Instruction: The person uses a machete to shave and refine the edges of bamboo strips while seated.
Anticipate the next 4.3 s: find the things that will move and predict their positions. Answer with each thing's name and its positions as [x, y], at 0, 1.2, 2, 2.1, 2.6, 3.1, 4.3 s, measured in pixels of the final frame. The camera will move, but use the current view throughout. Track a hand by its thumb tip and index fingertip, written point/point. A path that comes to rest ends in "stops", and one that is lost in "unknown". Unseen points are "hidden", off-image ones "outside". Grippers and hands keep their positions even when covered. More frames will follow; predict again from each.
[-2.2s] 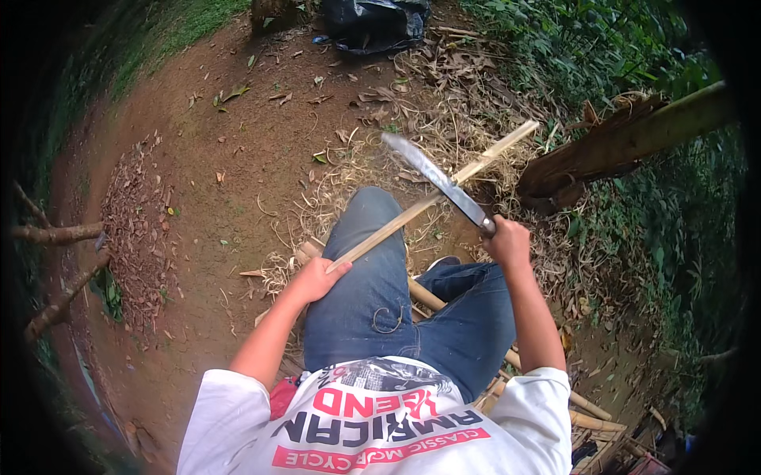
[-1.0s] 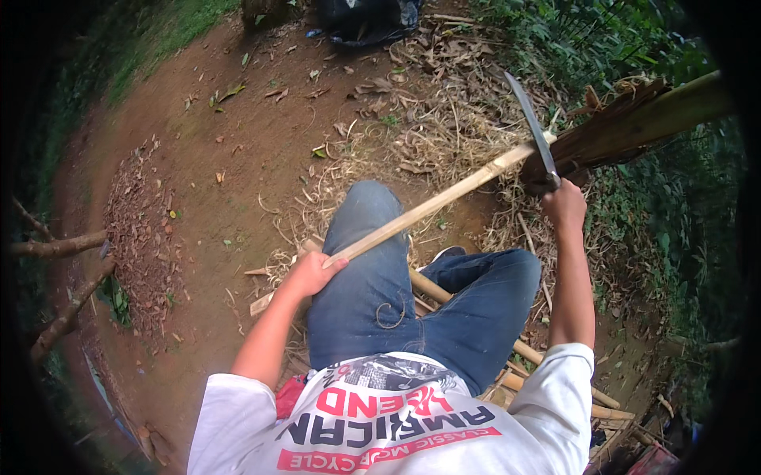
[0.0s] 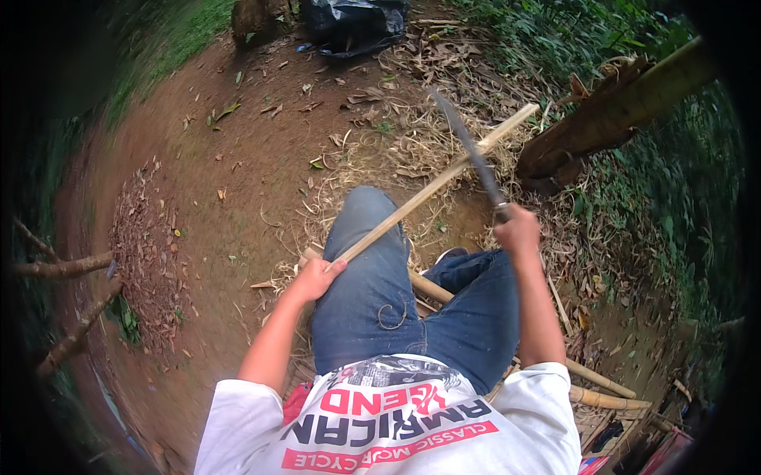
machete: [473, 154] [470, 163] [447, 180] [399, 218] [556, 154] [518, 210] [518, 262]
flat bamboo strip: [410, 205] [400, 214] [411, 206] [409, 207] [417, 196] [357, 176] [371, 269]
left hand: [344, 263]/[331, 284] [343, 261]/[329, 283] [349, 258]/[333, 281] [342, 260]/[329, 282] [346, 256]/[332, 279] [317, 230]/[306, 260] [405, 256]/[427, 236]
right hand: [500, 220]/[503, 214] [508, 213]/[513, 208] [493, 236]/[498, 229] [457, 244]/[462, 240] [543, 211]/[544, 217] [480, 264]/[484, 273] [479, 270]/[474, 275]

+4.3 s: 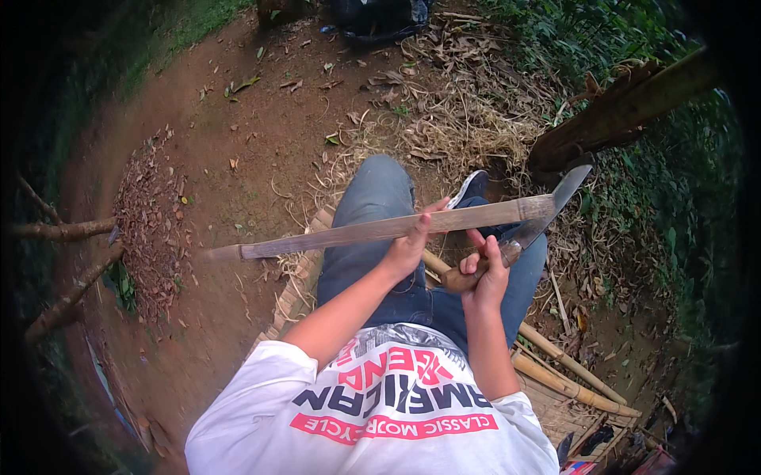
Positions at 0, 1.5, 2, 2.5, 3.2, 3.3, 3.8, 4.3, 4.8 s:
machete: [530, 230] [552, 228] [546, 204] [367, 217] [525, 147] [507, 147] [427, 181] [545, 144] [487, 163]
flat bamboo strip: [386, 228] [425, 231] [422, 212] [415, 201] [429, 188] [431, 188] [419, 194] [430, 209] [424, 212]
left hand: [422, 214]/[443, 201] [276, 253]/[275, 230] [304, 269]/[290, 262] [327, 274]/[310, 276] [333, 271]/[315, 272] [333, 271]/[314, 271] [328, 272]/[309, 274] [323, 277]/[307, 275] [322, 278]/[313, 283]
right hand: [493, 235]/[487, 242] [548, 216]/[541, 217] [487, 247]/[492, 255] [402, 259]/[424, 260] [530, 183]/[536, 201] [518, 188]/[524, 205] [469, 210]/[491, 207] [524, 200]/[528, 207] [493, 200]/[498, 209]

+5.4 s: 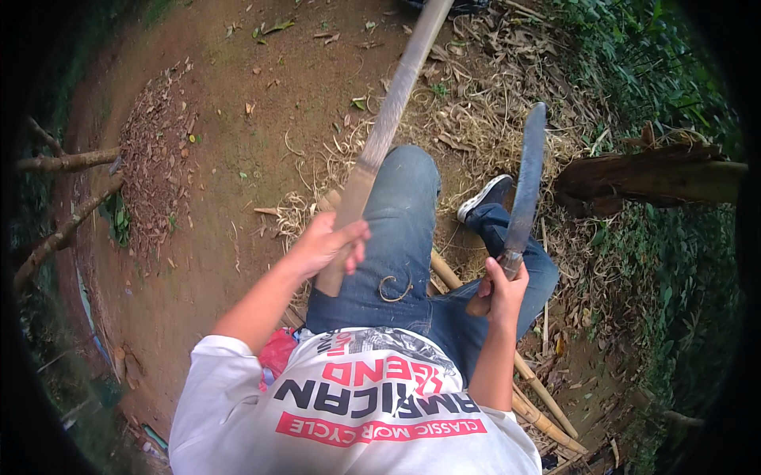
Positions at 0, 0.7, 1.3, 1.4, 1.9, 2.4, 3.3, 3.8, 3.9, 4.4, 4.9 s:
machete: [523, 208] [492, 226] [506, 236] [506, 233] [571, 236] [510, 219] [520, 202] [493, 193] stops
flat bamboo strip: [383, 133] [380, 156] [384, 224] [387, 220] [373, 217] [359, 243] [365, 240] [367, 239] [368, 235] stops
left hand: [365, 224]/[363, 236] [428, 227]/[441, 223] [407, 317]/[423, 294] [386, 269]/[399, 236] [322, 216]/[313, 208] [322, 258]/[309, 260] [321, 261]/[312, 257] [323, 262]/[314, 260] stops
right hand: [488, 258]/[498, 263] [440, 290]/[459, 278] [480, 328]/[499, 293] [489, 326]/[505, 289] [544, 278]/[552, 277] [487, 281]/[493, 271] [506, 266]/[509, 256] [487, 264]/[490, 255] [484, 259]/[487, 250] [482, 263]/[485, 253] [480, 263]/[481, 252]

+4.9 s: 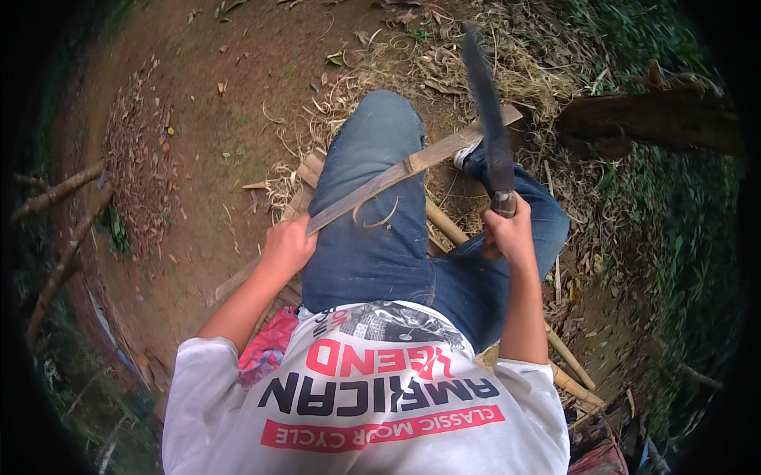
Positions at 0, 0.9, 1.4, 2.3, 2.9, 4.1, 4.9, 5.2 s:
machete: [495, 133] [470, 138] [495, 143] [501, 118] [496, 125] [464, 122] [563, 97] [527, 108]
left hand: [314, 228]/[305, 227] [318, 224]/[308, 222] [312, 235]/[301, 231] [321, 220]/[317, 220] [323, 214]/[321, 212] [321, 226]/[323, 220] [317, 240]/[315, 240] [322, 237]/[321, 236]
right hand: [484, 216]/[483, 202] [470, 222]/[473, 211] [484, 206]/[490, 218] [494, 167]/[497, 190] [495, 171]/[492, 190] [476, 193]/[493, 190] [572, 136]/[578, 166] [540, 162]/[539, 185]

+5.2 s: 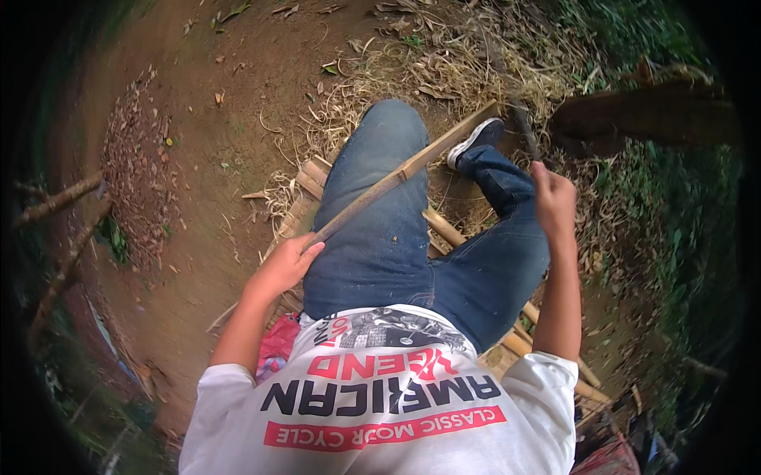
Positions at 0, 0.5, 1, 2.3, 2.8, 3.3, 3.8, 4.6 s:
machete: [518, 109] [483, 92] [571, 146] [393, 123] [581, 110] [395, 118] [594, 122] [546, 157]
left hand: [322, 244]/[321, 242] [316, 248]/[314, 245] [312, 236]/[303, 250] [324, 248]/[306, 245] [324, 249]/[311, 246] [323, 243]/[309, 241] [329, 242]/[316, 235] [336, 234]/[326, 223]
right hand: [533, 161]/[534, 185] [507, 129]/[521, 150] [563, 202]/[555, 234] [438, 162]/[466, 176] [580, 151]/[577, 181] [444, 156]/[473, 167] [590, 171]/[583, 202] [523, 214]/[511, 236]

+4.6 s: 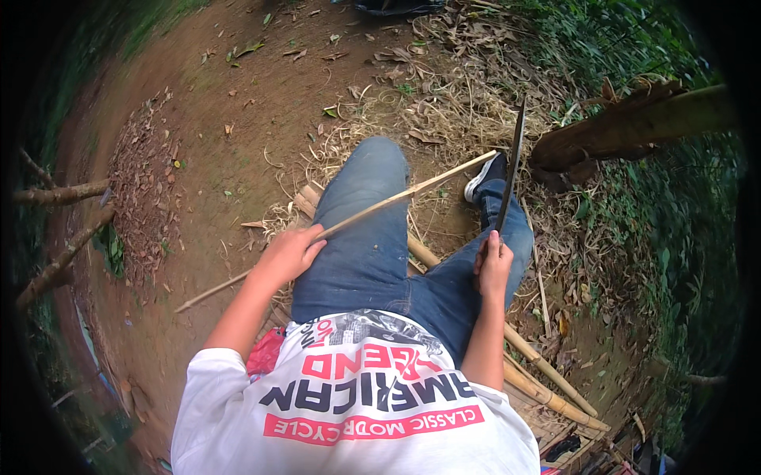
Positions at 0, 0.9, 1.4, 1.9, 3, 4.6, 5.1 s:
machete: [511, 178] [375, 188] [335, 205] [376, 196] [369, 176] [362, 173] [349, 181]
left hand: [326, 244]/[318, 235] [340, 248]/[315, 243] [343, 238]/[322, 239] [344, 235]/[324, 238] [346, 228]/[326, 232] [352, 218]/[331, 223] [351, 217]/[331, 219]
right hand: [494, 230]/[484, 252] [404, 237]/[421, 247] [372, 238]/[401, 239] [419, 226]/[446, 226] [402, 212]/[430, 218] [397, 214]/[423, 219] [393, 214]/[421, 215]

